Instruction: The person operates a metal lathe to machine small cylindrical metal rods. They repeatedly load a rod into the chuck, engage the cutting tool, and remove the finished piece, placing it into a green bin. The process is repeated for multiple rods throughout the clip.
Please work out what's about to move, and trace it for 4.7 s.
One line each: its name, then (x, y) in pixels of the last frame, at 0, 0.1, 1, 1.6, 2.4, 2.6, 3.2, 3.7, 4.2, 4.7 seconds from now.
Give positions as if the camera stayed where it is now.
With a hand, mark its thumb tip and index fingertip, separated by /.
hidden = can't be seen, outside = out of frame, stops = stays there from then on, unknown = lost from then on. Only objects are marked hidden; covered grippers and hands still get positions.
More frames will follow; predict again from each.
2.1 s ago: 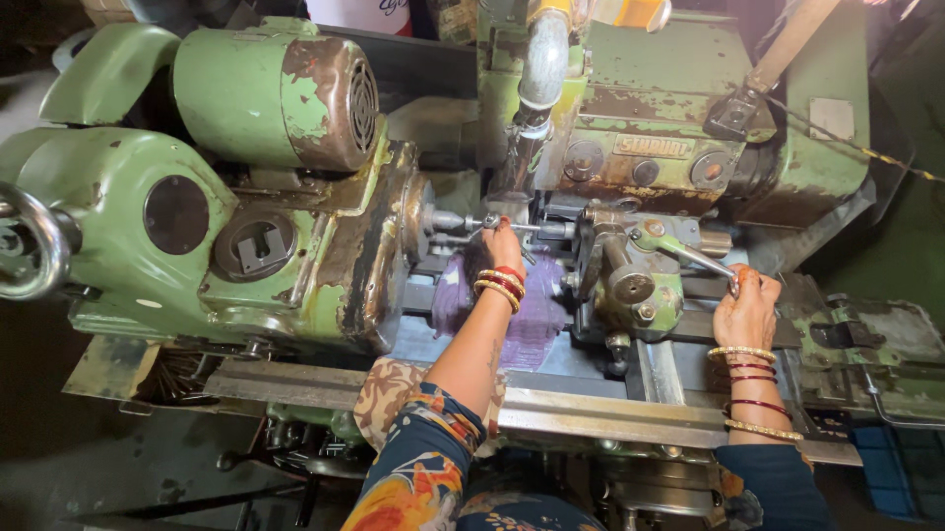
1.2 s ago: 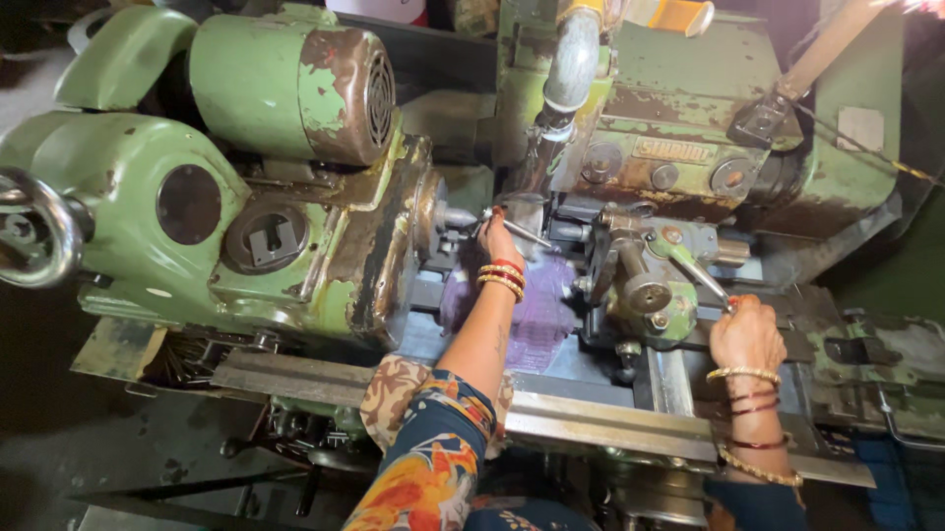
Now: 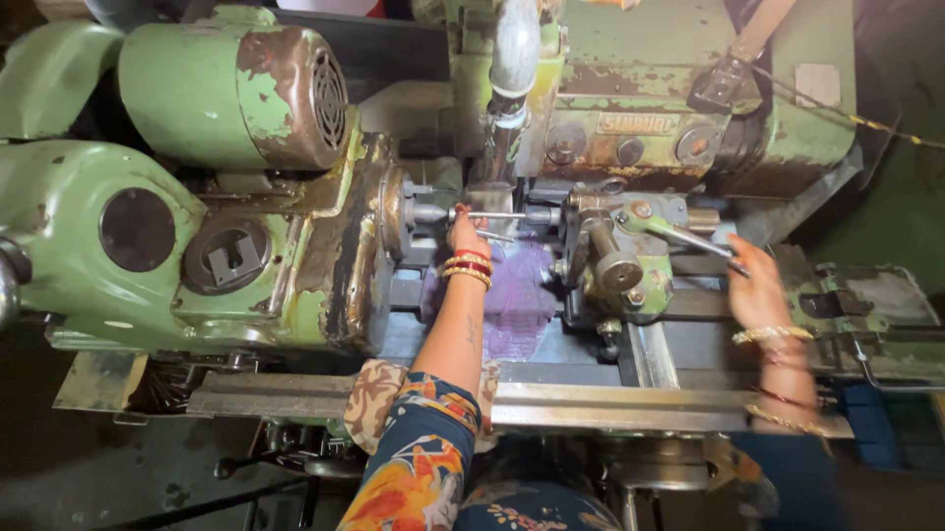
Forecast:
slim steel rod: (495, 236) (494, 236) (247, 371) (356, 524) outside outside hidden hidden hidden hidden
small metal drive dog clamp: hidden hidden (227, 383) (366, 501) outside outside (398, 469) (433, 448) (408, 462) (372, 486)
chrome feed wheel lever: (631, 513) (631, 513) (634, 496) outside stops
left hand: (455, 193)/(467, 199) (463, 193)/(471, 201) (269, 394)/(248, 378) (360, 519)/(341, 505) outside outside outside outside outside outside
right hand: (744, 264)/(740, 240) (808, 281)/(811, 258) (595, 463)/(595, 446) (393, 477)/(390, 485) outside outside (413, 468)/(416, 465) (447, 452)/(455, 453) (420, 466)/(428, 467) (385, 490)/(391, 494)

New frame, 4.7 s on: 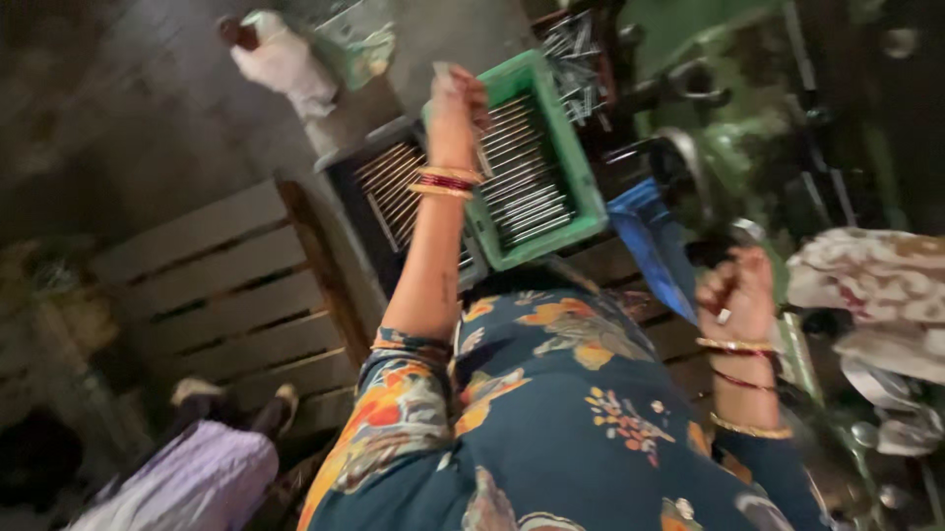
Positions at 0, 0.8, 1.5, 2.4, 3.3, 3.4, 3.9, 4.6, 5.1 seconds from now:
slim steel rod: (475, 133) (680, 248) (755, 220) hidden outside outside outside outside outside
small metal drive dog clamp: (746, 233) (735, 212) (736, 261) hidden hidden hidden outside outside outside
left hand: (473, 89)/(475, 94) (727, 233)/(746, 205) (782, 287)/(777, 270) (700, 242)/(681, 229) outside outside outside outside outside
right hand: (754, 252)/(741, 256) (740, 235)/(726, 234) (741, 260)/(714, 286) (772, 323)/(756, 325) outside outside outside outside outside

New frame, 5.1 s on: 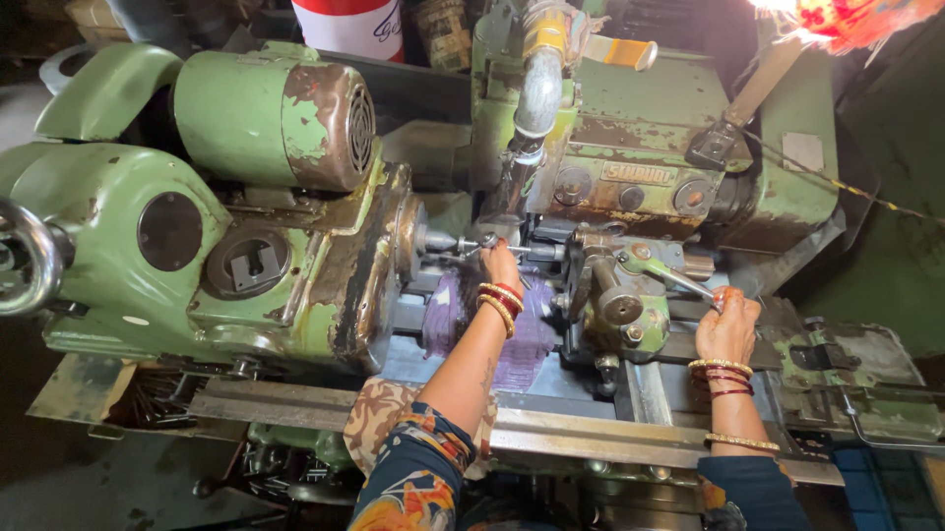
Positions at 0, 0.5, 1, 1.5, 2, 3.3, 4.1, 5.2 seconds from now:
slim steel rod: (499, 246) (499, 246) (499, 246) (499, 246) (499, 246) (503, 267) (522, 269) outside
slim steel rod: (520, 274) (518, 274) (516, 272) (514, 272) (512, 270) (499, 248) (494, 247) hidden
small metal drive dog clamp: (489, 240) (489, 240) (490, 241) (486, 241) (493, 241) (463, 246) (460, 246) hidden
small metal drive dog clamp: (462, 245) (462, 245) (462, 245) (462, 245) (462, 245) hidden hidden outside
left hand: (502, 236)/(504, 240) (500, 237)/(503, 238) (501, 238)/(504, 239) (497, 236)/(504, 239) (503, 234)/(509, 244) (467, 229)/(479, 233) (528, 269)/(512, 271) outside
right hand: (716, 311)/(719, 292) (718, 312)/(719, 292) (718, 314)/(719, 292) (719, 313)/(718, 295) (721, 310)/(721, 295) (703, 327)/(709, 314) (888, 476)/(914, 448) (403, 525)/outside

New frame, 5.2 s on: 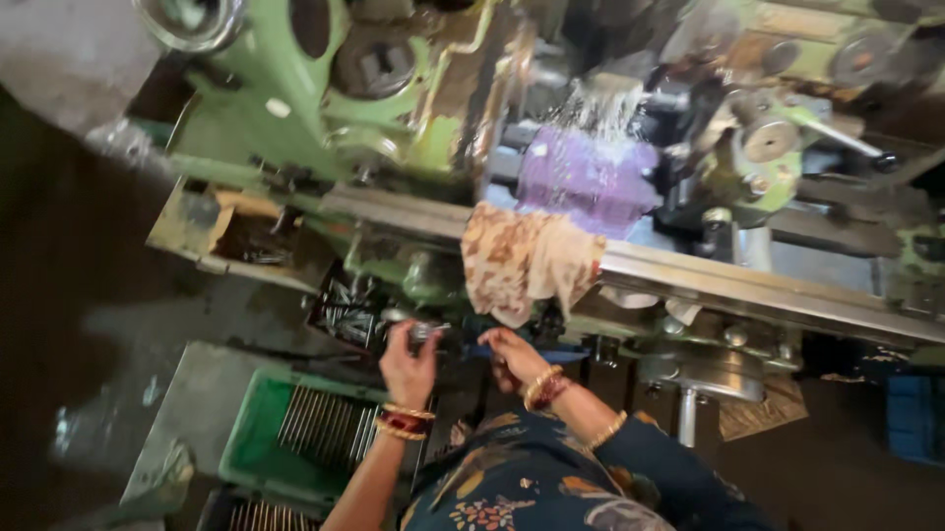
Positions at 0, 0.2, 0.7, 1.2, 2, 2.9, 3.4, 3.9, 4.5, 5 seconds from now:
slim steel rod: (425, 330) (436, 357) (383, 376) (380, 395) hidden hidden hidden hidden hidden hidden
slim steel rod: hidden hidden hidden hidden hidden hidden (289, 440) (446, 368) (401, 329) (409, 319)
small metal drive dog clamp: (418, 333) (439, 351) (441, 381) (468, 313) (505, 291) (496, 311) (448, 316) (413, 335) (450, 337) (466, 337)
left hand: (434, 333)/(416, 326) (442, 357)/(430, 340) (437, 400)/(438, 385) (406, 403)/(394, 394) outside outside (261, 414)/(275, 414) (417, 347)/(410, 322) (462, 331)/(442, 330) (486, 325)/(460, 330)
right hand: (491, 337)/(487, 345) (462, 335)/(459, 346) (455, 365)/(456, 378) (492, 317)/(494, 311) (531, 293)/(535, 298) (516, 306)/(526, 310) (471, 315)/(473, 326) (445, 336)/(439, 349) (467, 323)/(473, 351) (518, 310)/(513, 327)

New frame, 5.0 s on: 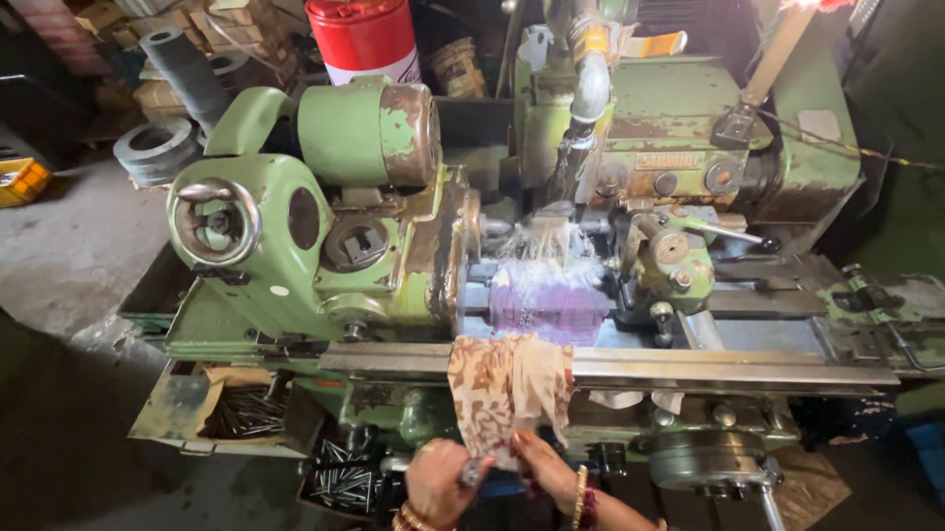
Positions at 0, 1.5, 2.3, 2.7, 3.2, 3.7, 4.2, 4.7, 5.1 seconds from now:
slim steel rod: (413, 466) (570, 247) (572, 243) stops
small metal drive dog clamp: (471, 473) (548, 206) (547, 220) stops
left hand: (488, 457)/(464, 468) (566, 197)/(568, 206) (554, 219)/(553, 224) (546, 218)/(549, 222) (547, 216)/(547, 217) (548, 217)/(550, 220) (548, 218)/(550, 222) (549, 216)/(552, 216) (549, 214)/(550, 213)
right hand: (517, 436)/(516, 455) (779, 223)/(776, 210) (759, 254)/(759, 236) stops

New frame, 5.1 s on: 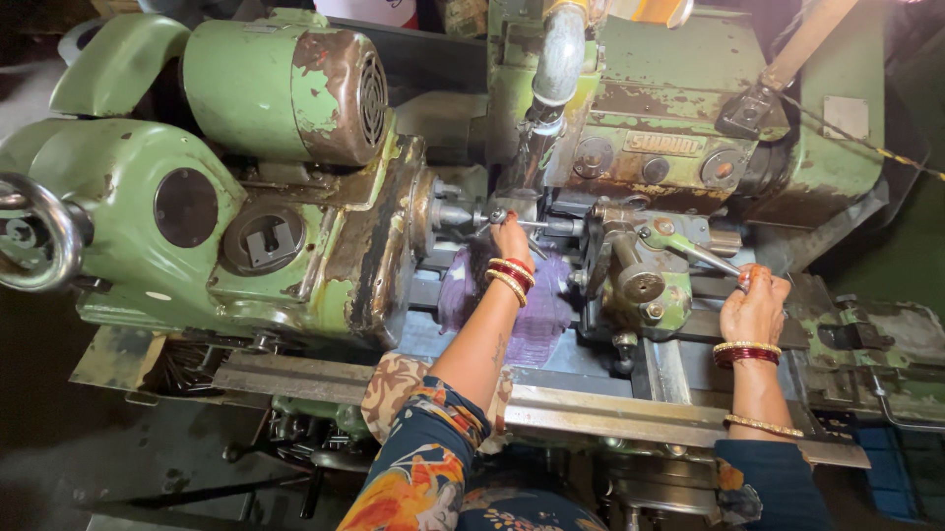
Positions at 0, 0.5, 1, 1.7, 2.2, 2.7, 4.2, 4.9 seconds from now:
slim steel rod: (517, 223) (517, 223) (518, 252) (520, 239) (537, 251) (448, 335) outside outside
slim steel rod: (532, 245) (532, 243) (520, 238) (516, 224) (513, 222) (513, 222) hidden hidden
small metal drive dog clamp: (477, 218) (477, 218) hidden hidden hidden (451, 296) outside (422, 473)
small metal drive dog clamp: (498, 215) (504, 213) (485, 224) (478, 220) (477, 221) (477, 221) hidden hidden
left hand: (511, 207)/(513, 205) (515, 206)/(520, 215) (494, 211)/(505, 220) (480, 199)/(494, 204) (541, 258)/(522, 253) (481, 302)/(459, 268) outside outside
right hand: (743, 294)/(745, 271) (752, 282)/(747, 269) (746, 279)/(747, 266) (729, 303)/(733, 286) (879, 430)/(898, 416) (725, 455)/(725, 444) (353, 514)/(359, 520) (453, 468)/(463, 466)

